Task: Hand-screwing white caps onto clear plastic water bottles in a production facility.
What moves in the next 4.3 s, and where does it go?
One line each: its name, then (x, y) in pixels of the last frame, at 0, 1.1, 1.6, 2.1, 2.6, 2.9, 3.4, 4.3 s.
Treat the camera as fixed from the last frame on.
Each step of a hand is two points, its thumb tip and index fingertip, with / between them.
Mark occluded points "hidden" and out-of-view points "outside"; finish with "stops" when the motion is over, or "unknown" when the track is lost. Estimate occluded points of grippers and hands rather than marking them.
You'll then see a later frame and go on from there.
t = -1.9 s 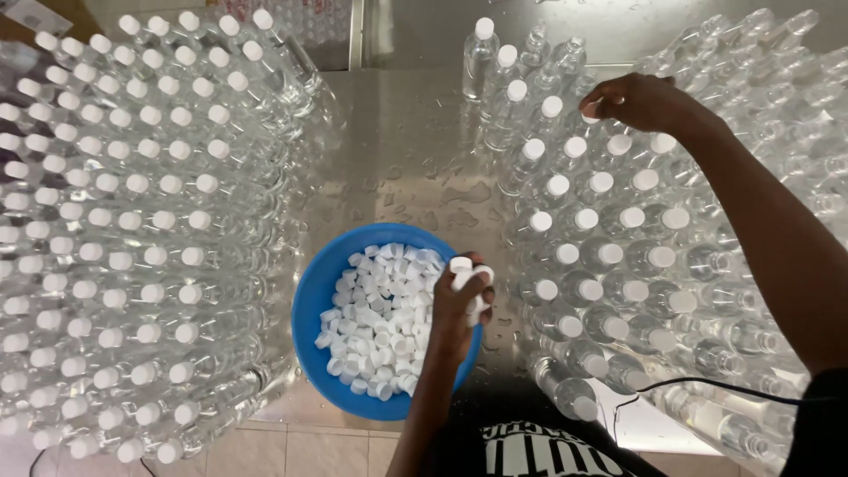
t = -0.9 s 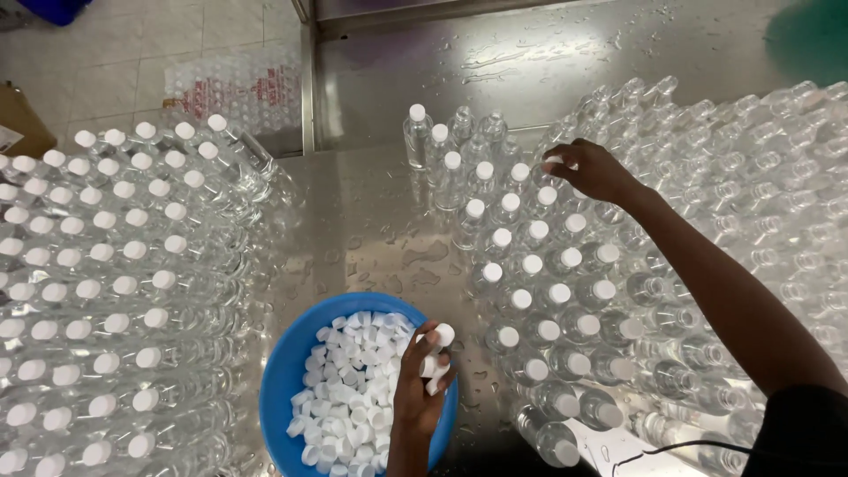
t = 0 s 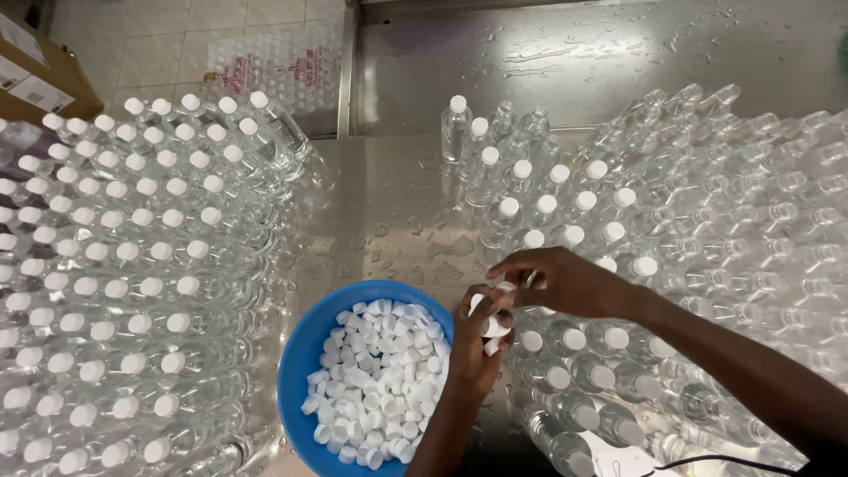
handful of white caps: (488, 321) (453, 331) (480, 336) (462, 324) (437, 323) (445, 311) (465, 321) (435, 337)
white bottle cap: (505, 288) (513, 140) stops
white bottle cap: hidden hidden (482, 307) (539, 140) (545, 141) stops
white bottle cap: hidden hidden hidden hidden hidden hidden (479, 274) (504, 113)
left hand: (491, 297)/(488, 296) (429, 301)/(454, 301) (459, 295)/(504, 297) (450, 295)/(470, 287) (432, 305)/(440, 286) (439, 294)/(444, 275) (459, 287)/(469, 269) (408, 301)/(421, 325)
right hand: (511, 281)/(505, 257) (512, 137)/(516, 133) (488, 288)/(474, 282) (533, 154)/(528, 137) (544, 132)/(549, 134) (547, 134)/(544, 136) (475, 272)/(469, 253) (497, 108)/(498, 108)

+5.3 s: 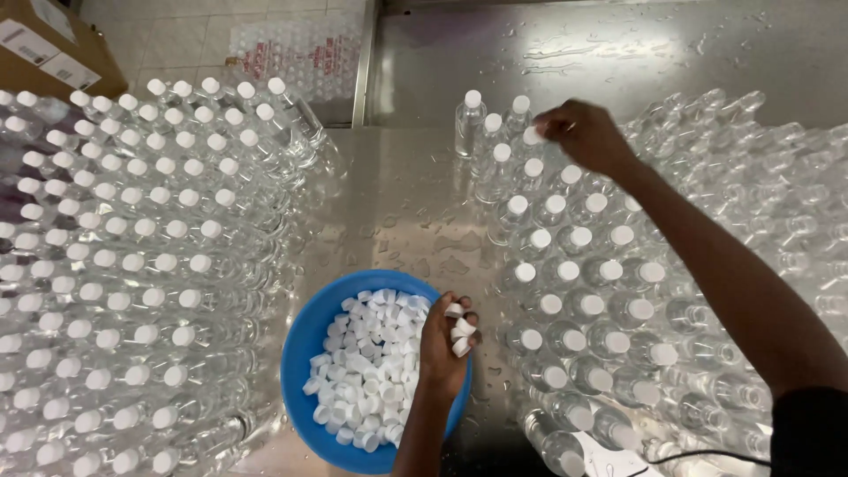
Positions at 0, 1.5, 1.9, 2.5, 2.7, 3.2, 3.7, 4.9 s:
blue plastic bowl of white caps: (376, 370) (273, 319) (85, 254) (19, 300) stops
clear water bottle with white cap: hidden hidden hidden hidden hidden (422, 378) (363, 390) (349, 440)
left hand: (445, 298)/(454, 304) (255, 433)/(268, 420) (112, 317)/(134, 318) (112, 401)/(157, 361) (285, 428)/(321, 390) (438, 420)/(398, 349) (399, 398)/(401, 372) (370, 452)/(420, 438)

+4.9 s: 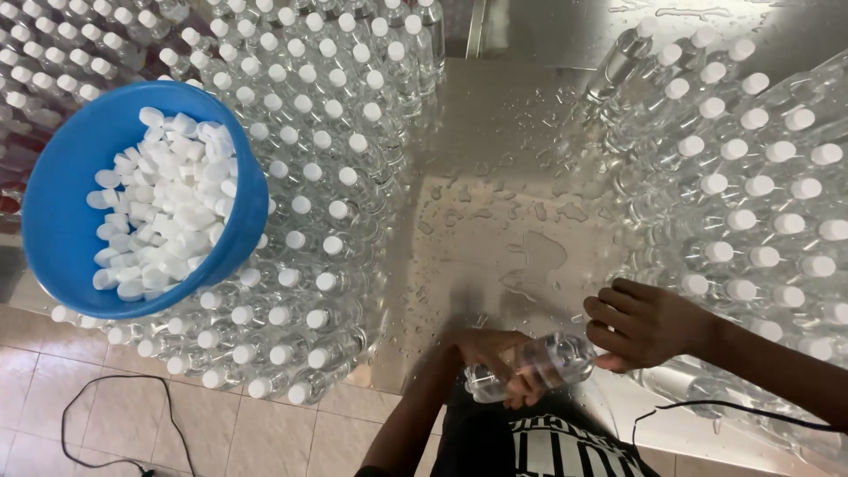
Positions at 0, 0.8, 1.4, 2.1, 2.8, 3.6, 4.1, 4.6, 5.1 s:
clear water bottle with white cap: (533, 367) (486, 132) (443, 77) (434, 79) stops
clear water bottle with white cap: hidden hidden hidden (567, 149) (520, 293) (518, 337) (511, 243) (433, 132) (417, 110)
left hand: (515, 384)/(552, 376) (497, 165)/(462, 128) (434, 108)/(436, 109) (564, 209)/(530, 149) (534, 298)/(529, 275) (521, 352)/(551, 333) (518, 266)/(517, 219) (434, 162)/(444, 158) (428, 154)/(437, 144)
right hand: (595, 346)/(597, 319) (491, 114)/(503, 111) (490, 65)/(492, 52) (570, 138)/(580, 120) (564, 245)/(541, 227) (570, 311)/(568, 285) (546, 218)/(550, 229) (425, 116)/(435, 97) (653, 96)/(667, 90)

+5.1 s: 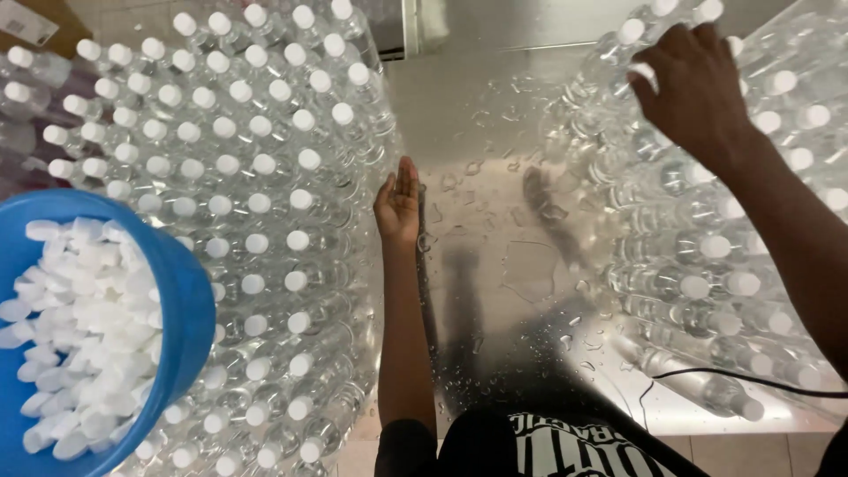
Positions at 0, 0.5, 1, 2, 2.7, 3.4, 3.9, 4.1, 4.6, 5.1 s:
clear water bottle with white cap: (617, 106) (567, 188) (486, 330) (527, 356) (532, 343) (384, 189) (371, 177) stops
clear water bottle with white cap: hidden hidden hidden hidden hidden hidden hidden (632, 150) (546, 268) (500, 308)
left hand: (390, 178)/(397, 164) (516, 259)/(493, 231) (504, 319)/(483, 298) (532, 379)/(515, 322) (530, 381)/(529, 333) (402, 202)/(412, 198) (411, 208)/(417, 191) (474, 220)/(471, 201) (560, 306)/(527, 248) (521, 318)/(511, 304)
right hand: (625, 82)/(639, 71) (576, 152)/(588, 121) (548, 254)/(543, 242) (542, 292)/(557, 286) (569, 287)/(584, 297) (379, 177)/(386, 151) (657, 129)/(681, 115) (638, 143)/(667, 125) (568, 234)/(571, 214) (554, 268)/(547, 252)

